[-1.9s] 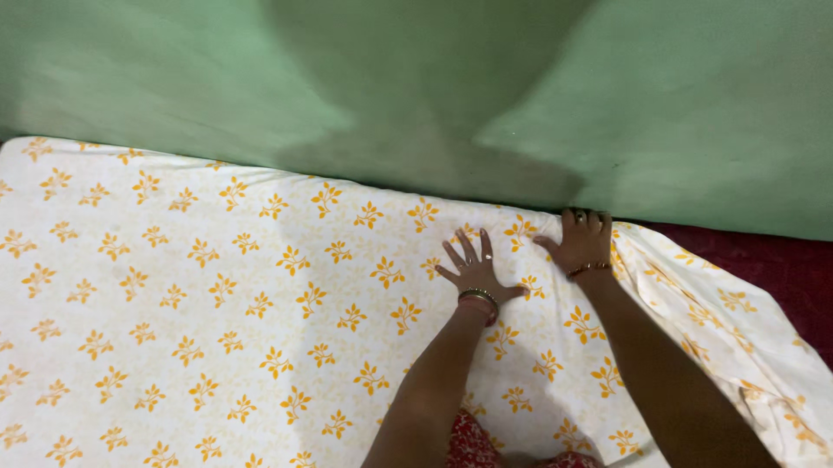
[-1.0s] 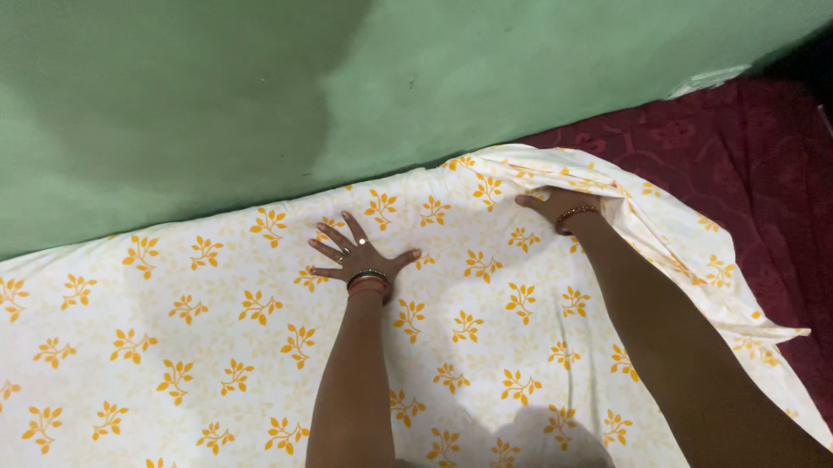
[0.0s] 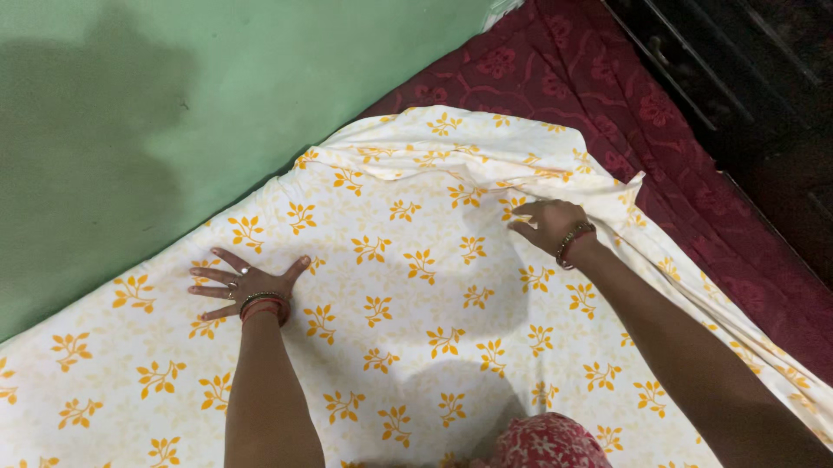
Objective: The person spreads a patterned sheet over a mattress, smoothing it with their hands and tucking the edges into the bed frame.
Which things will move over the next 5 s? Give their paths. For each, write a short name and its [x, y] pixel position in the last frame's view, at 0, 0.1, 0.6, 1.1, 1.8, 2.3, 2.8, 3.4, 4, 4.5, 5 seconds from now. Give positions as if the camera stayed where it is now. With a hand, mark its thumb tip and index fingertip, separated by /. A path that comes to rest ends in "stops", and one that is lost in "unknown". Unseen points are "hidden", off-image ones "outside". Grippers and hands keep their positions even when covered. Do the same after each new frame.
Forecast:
white sheet with orange leaf print: [404, 306] [407, 303] [405, 284] [422, 272] [468, 254] [482, 217] [476, 208] [477, 227] [446, 220] [441, 217] [446, 238]
left hand: [309, 261]/[209, 250] [312, 261]/[213, 250] [310, 257]/[213, 246] [333, 235]/[284, 214] outside/[521, 20] [455, 130]/[448, 112] [450, 123]/[427, 105] [440, 135]/[413, 115] [419, 141]/[366, 124] [411, 108]/[396, 136] [454, 136]/[437, 140]
right hand: [525, 226]/[527, 197] [540, 210]/[558, 160] [557, 132]/[567, 113] [550, 129]/[559, 116] [535, 193]/[534, 152] [575, 29]/outside [567, 36]/[568, 5] [534, 168]/[519, 133] [491, 81]/[494, 59] [498, 57]/[509, 59] [492, 65]/[497, 45]

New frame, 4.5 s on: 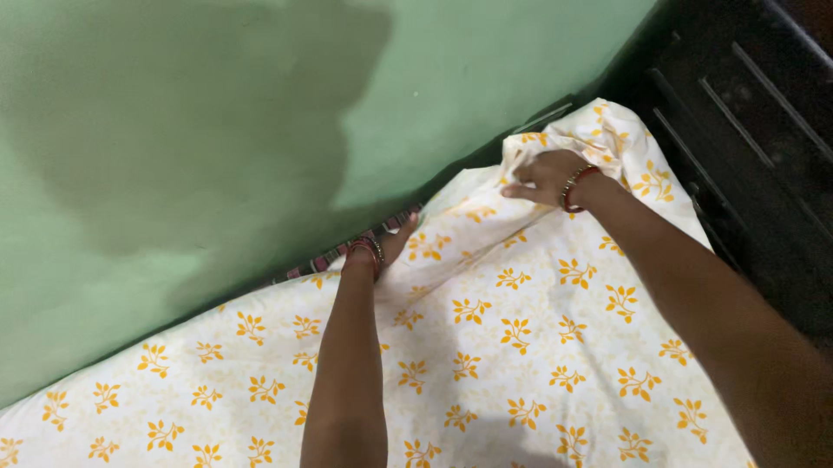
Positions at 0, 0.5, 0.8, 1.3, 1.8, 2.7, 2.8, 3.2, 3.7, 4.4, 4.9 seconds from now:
white sheet with orange leaf print: [436, 331] [439, 351] [446, 344] [463, 342] [463, 329] [437, 319] [438, 315] [445, 311] [455, 311] [518, 333] [553, 390]
left hand: [419, 225]/[408, 239] [458, 258]/[448, 247] [455, 260]/[439, 263] [477, 273]/[449, 273] [431, 207]/[419, 217] [447, 254]/[396, 206] [448, 253]/[398, 207] [449, 252]/[397, 207] [450, 253]/[400, 209] [558, 364]/[522, 318] [560, 363]/[526, 319]
right hand: [507, 195]/[525, 189] [510, 186]/[521, 162] [516, 178]/[515, 160] [564, 137]/[593, 133] [629, 218]/[660, 181] [557, 152]/[564, 147] [558, 157]/[565, 142] [555, 156]/[556, 129] [558, 167]/[560, 133] [615, 320]/[620, 282] outside

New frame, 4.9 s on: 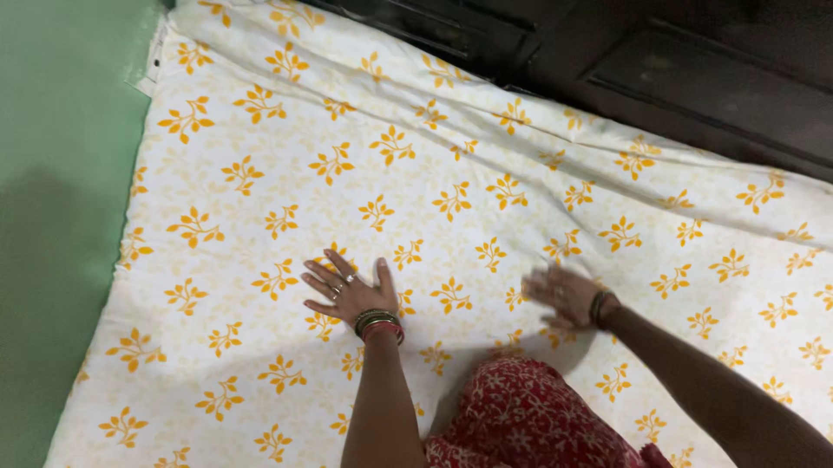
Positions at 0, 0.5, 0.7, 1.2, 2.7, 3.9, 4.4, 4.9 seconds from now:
white sheet with orange leaf print: [423, 266] [424, 277] [418, 265] [419, 263] [409, 231] [375, 271] [366, 275] [377, 286]
left hand: [382, 258]/[323, 250] [383, 260]/[326, 253] [384, 259]/[327, 250] [413, 178]/[395, 153] [252, 8]/outside [243, 39]/[218, 8] [209, 73]/[188, 93] [292, 95]/[283, 81]
right hand: [542, 318]/[524, 287] [515, 199]/[531, 160] [513, 196]/[529, 156] [511, 196]/[526, 157] [506, 134]/[526, 93] [467, 154]/[453, 168] [378, 106]/[379, 116] [384, 157]/[365, 160]

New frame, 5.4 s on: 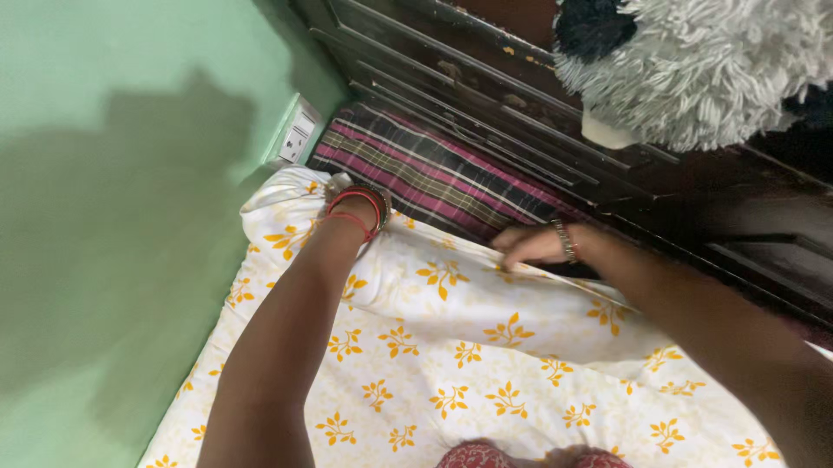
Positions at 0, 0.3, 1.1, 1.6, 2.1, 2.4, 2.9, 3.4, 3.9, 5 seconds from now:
white sheet with orange leaf print: [436, 358] [438, 355] [458, 310] [445, 299] [421, 306] stops
left hand: [376, 224]/[370, 223] [388, 200]/[390, 202] [343, 72]/[335, 84] [399, 130]/[351, 76] [442, 309]/[386, 287] [438, 372]/[391, 351] [430, 375]/[392, 351] [427, 374]/[393, 347] [429, 379]/[395, 355] outside
right hand: [507, 269]/[500, 266] [541, 264]/[514, 248] [532, 203]/[552, 212] [528, 213]/[551, 191] [526, 267]/[533, 216] [523, 265]/[529, 215] [519, 265]/[527, 217] [486, 424]/[462, 375] [560, 383]/[554, 347] [569, 440]/[551, 410]

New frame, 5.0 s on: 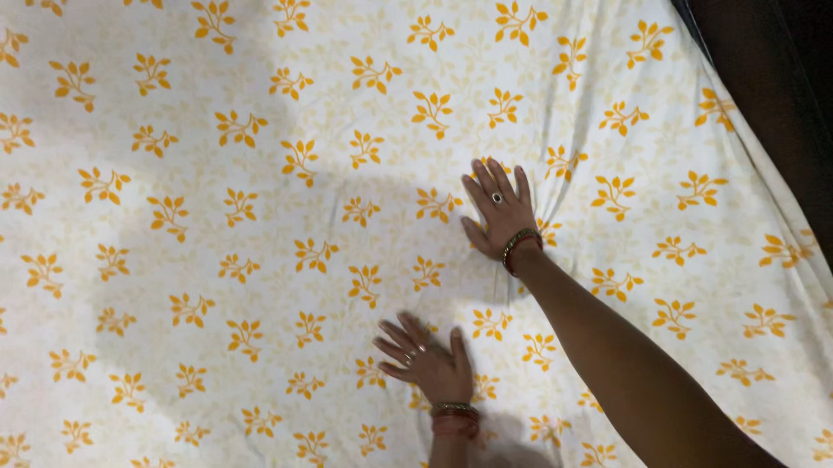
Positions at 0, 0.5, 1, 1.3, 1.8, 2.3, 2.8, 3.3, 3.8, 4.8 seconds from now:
white sheet with orange leaf print: [397, 241] [397, 241] [490, 354] [531, 393] [521, 430] [566, 462] outside [511, 406] [551, 425] [598, 465]
left hand: [457, 324]/[397, 312] [466, 333]/[423, 315] [466, 340]/[425, 321] [465, 338]/[425, 322] [645, 409]/[612, 350] [776, 407]/[807, 388] outside [785, 346]/[779, 337] [693, 362]/[686, 346] [759, 411]/[718, 373]
right hand: [466, 220]/[469, 176] [502, 373]/[486, 315] [674, 299]/[694, 257] outside [774, 410]/[792, 390] outside/[831, 437] [802, 454]/[771, 421] [710, 400]/[683, 387] outside outside

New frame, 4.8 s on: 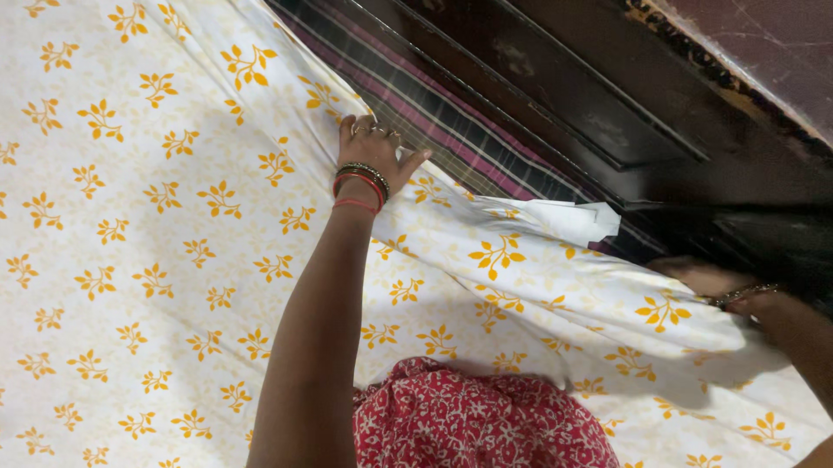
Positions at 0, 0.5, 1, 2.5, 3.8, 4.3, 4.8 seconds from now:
white sheet with orange leaf print: [280, 266] [289, 273] [316, 268] [361, 250] [94, 170] [110, 164] [118, 167]
left hand: [428, 152]/[394, 138] [414, 159]/[404, 148] [405, 144]/[391, 132] [553, 185]/[536, 142] [183, 159]/[129, 173] stops
right hand: [640, 262]/[633, 274] [602, 264]/[591, 272] [665, 301]/[667, 236] [700, 305]/[717, 280] outside outside outside

